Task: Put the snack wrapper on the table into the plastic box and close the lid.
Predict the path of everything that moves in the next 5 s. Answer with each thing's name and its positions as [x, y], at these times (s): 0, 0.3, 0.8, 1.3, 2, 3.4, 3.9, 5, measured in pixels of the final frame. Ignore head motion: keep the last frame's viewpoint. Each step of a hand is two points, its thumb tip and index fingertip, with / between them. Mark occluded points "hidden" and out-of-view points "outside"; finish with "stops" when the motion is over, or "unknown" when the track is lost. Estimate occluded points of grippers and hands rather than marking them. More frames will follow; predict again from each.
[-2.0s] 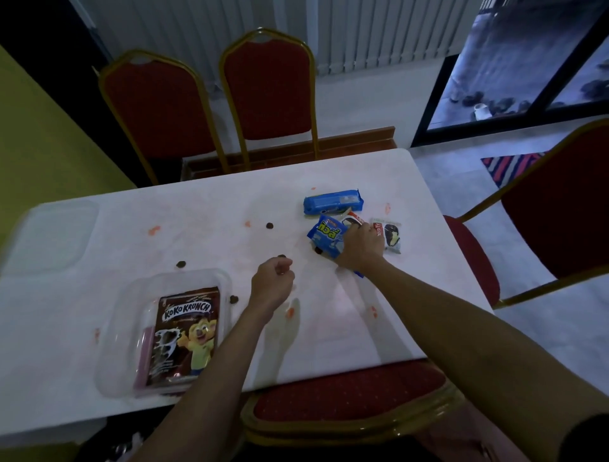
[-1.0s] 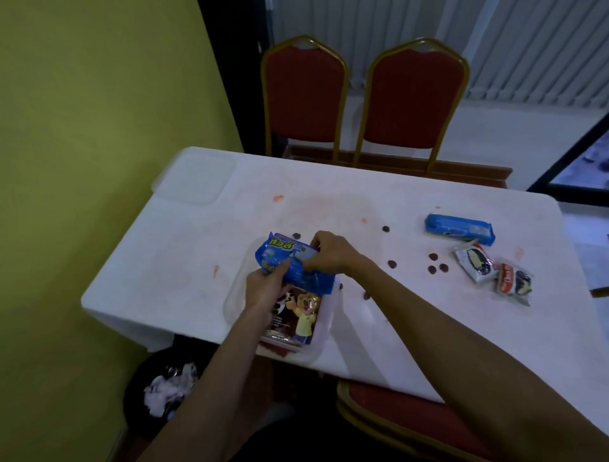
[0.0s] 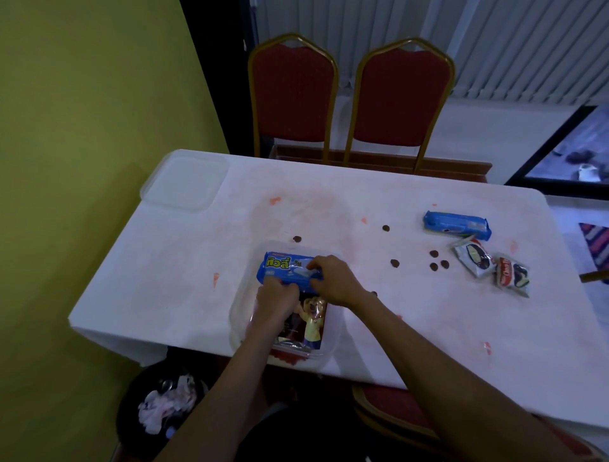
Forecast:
Choco Pie packet: [474, 256] [474, 256] [474, 256] [474, 256] [483, 269] [283, 289] [261, 306] [265, 320]
Choco Pie packet: [512, 274] [512, 274] [512, 274] [516, 274] [510, 281] [314, 287] [277, 287] [258, 292]
left hand: [292, 287]/[293, 286] [330, 269]/[330, 258] [452, 272]/[454, 264] [480, 279]/[468, 264] [490, 271]/[472, 254] [281, 289]/[275, 268] [247, 299]/[245, 288] [263, 314]/[261, 298]
right hand: [312, 282]/[312, 268] [348, 270]/[338, 261] [485, 283]/[473, 270] [528, 278]/[534, 279] [508, 288]/[517, 290] [308, 301]/[318, 312] [281, 296]/[288, 298] [271, 287]/[272, 287]

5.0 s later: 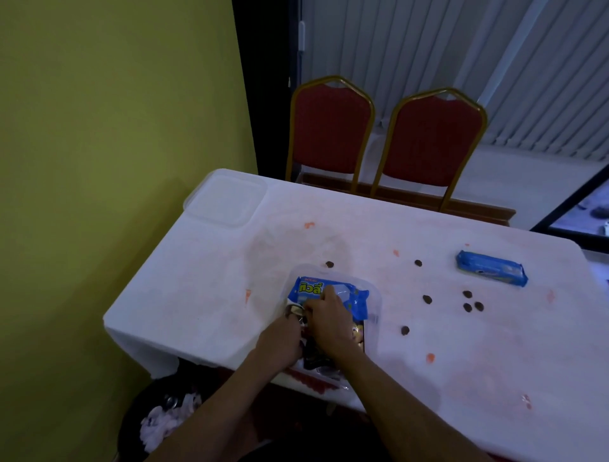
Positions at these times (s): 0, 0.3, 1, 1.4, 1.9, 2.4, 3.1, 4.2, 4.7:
long blue cookie packet: [491, 268] [491, 268] [491, 268] [491, 268] [493, 265] [481, 258] [358, 339] stops
left hand: [298, 336]/[295, 320] [296, 319]/[301, 312] [434, 274]/[440, 264] [476, 267]/[476, 258] [483, 258]/[478, 255] [457, 256]/[451, 264] [341, 340]/[335, 366] [299, 278]/[299, 275] [212, 240]/[214, 238]
right hand: [305, 309]/[305, 309] [309, 310]/[308, 301] [451, 288]/[443, 282] [515, 278]/[518, 270] [511, 262]/[519, 270] [496, 248]/[498, 249] [353, 305]/[357, 296] [320, 275]/[319, 259] [237, 245]/[241, 229]

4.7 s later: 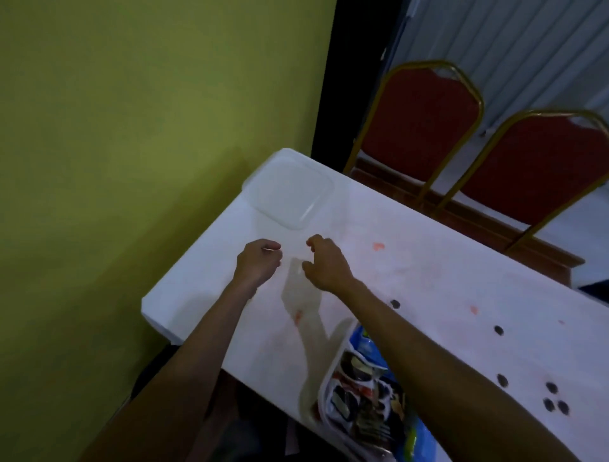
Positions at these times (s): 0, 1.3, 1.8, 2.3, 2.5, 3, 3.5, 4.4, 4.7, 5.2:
clear plastic lid: [288, 189] [291, 204] [389, 309] [389, 379] [388, 382] [390, 387] [392, 382] [393, 383] [392, 389] [393, 392]
left hand: [278, 252]/[279, 248] [260, 241]/[260, 250] [330, 318]/[330, 331] [355, 369]/[341, 362] [358, 371]/[339, 353] [350, 376]/[348, 377] [362, 360]/[343, 351] [357, 362]/[347, 346] [353, 365]/[343, 357] [361, 363]/[340, 361]
right hand: [303, 263]/[309, 242] [307, 234]/[306, 246] [470, 373]/[458, 396] [465, 458]/outside [455, 453]/outside outside [471, 410]/[463, 450] [464, 408]/[459, 420] [461, 416]/[453, 435] [459, 418]/[448, 432]

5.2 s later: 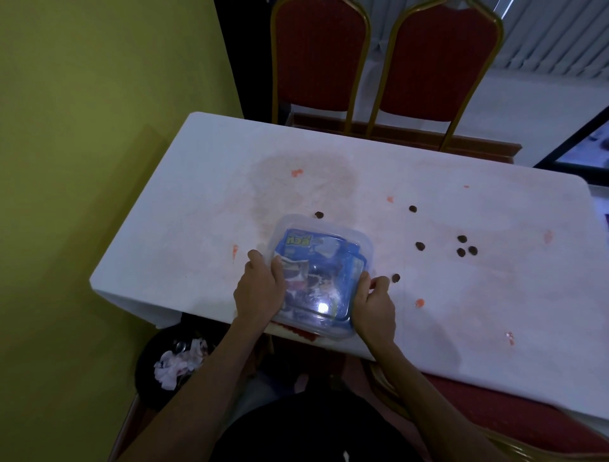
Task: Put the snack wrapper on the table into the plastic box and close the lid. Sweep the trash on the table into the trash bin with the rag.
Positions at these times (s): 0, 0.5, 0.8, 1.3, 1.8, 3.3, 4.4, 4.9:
blue snack packet with yellow lettering: [317, 250] [317, 250] [316, 250] [308, 242] [224, 156] [205, 119] stops
Choco Pie packet: [282, 297] [282, 297] [287, 298] [280, 294] [204, 203] [171, 136] hidden hidden
Choco Pie packet: [295, 274] [295, 274] [290, 274] [285, 269] [210, 183] [186, 130] stops
long blue cookie packet: [350, 284] [350, 284] [349, 285] [346, 271] [259, 170] [228, 130] stops
clear plastic lid: [317, 275] [317, 275] [315, 276] [310, 266] [226, 169] [200, 122] stops
clear plastic box: [317, 281] [317, 281] [314, 280] [309, 272] [229, 180] [205, 132] stops
red rag: [300, 332] [300, 332] [300, 332] [300, 332] [300, 332] [300, 332] [303, 300] [305, 305]
left hand: [276, 257]/[262, 263] [276, 256]/[260, 268] [276, 257]/[254, 272] [271, 254]/[256, 274] [184, 166]/[180, 196] [204, 168]/[190, 174] [284, 293]/[280, 283] [304, 292]/[292, 291]
right hand: [365, 273]/[365, 289] [365, 272]/[364, 293] [357, 278]/[363, 299] [353, 267]/[363, 287] [250, 169]/[278, 183] [231, 154]/[238, 170] [321, 292]/[321, 289] [310, 294]/[332, 292]

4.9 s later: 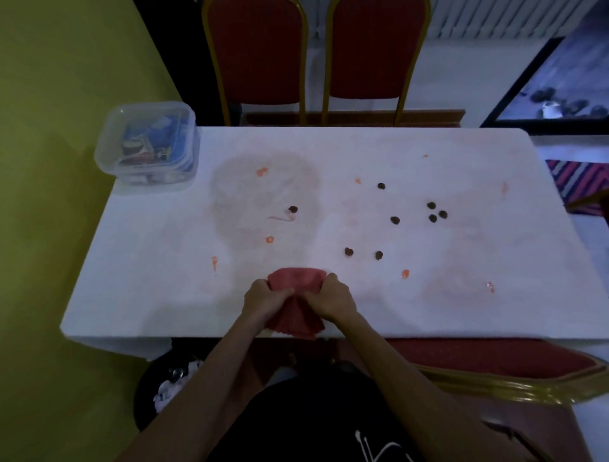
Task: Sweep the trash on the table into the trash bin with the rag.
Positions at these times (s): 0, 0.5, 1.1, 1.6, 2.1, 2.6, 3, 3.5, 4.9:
red rag: [297, 301] [318, 286] [423, 278] [496, 253] [456, 239] [357, 241] [394, 185] [357, 229] [308, 195]
bunch of brown cereal pieces: [409, 226] [409, 226] [409, 226] [409, 226] [409, 226] [362, 240] [316, 282] stops
left hand: [294, 288]/[282, 290] [324, 271]/[320, 276] [365, 268]/[369, 270] [350, 272]/[327, 259] [351, 270]/[326, 258] [350, 269]/[325, 257] [349, 270]/[324, 258] [349, 271]/[325, 256] [201, 301]/[184, 294]
right hand: [301, 289]/[321, 282] [328, 294]/[324, 284] [431, 269]/[431, 270] [513, 239]/[530, 233] [472, 224]/[472, 219] [376, 225]/[370, 218] [408, 182]/[400, 170] [375, 223]/[369, 215] [303, 191]/[302, 185]

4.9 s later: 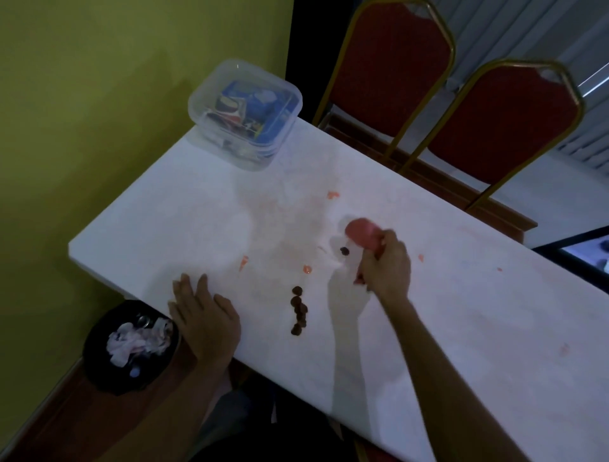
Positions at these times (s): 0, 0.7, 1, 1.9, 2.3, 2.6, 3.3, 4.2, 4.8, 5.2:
red rag: [364, 243] [320, 306] [343, 310] [255, 292] [204, 254] [218, 272] [206, 206] [201, 210] [206, 222] [206, 222]
bunch of brown cereal pieces: [299, 311] [297, 310] [299, 311] [233, 304] [180, 274] [153, 283] stops
left hand: [211, 297]/[199, 280] [207, 293]/[201, 275] [208, 294]/[202, 276] [181, 319]/[174, 282] [169, 319]/[146, 286] [160, 327]/[142, 305] [166, 320]/[131, 291] [171, 319]/[130, 292] [116, 344]/[124, 320] [82, 398]/[73, 373]
right hand: [370, 247]/[372, 240] [322, 324]/[321, 306] [340, 320]/[355, 302] [248, 310]/[262, 280] [197, 271]/[214, 245] [210, 290]/[229, 269] [208, 209]/[215, 195] [209, 228]/[217, 199] [163, 298]/[156, 287] [107, 358]/[100, 356]

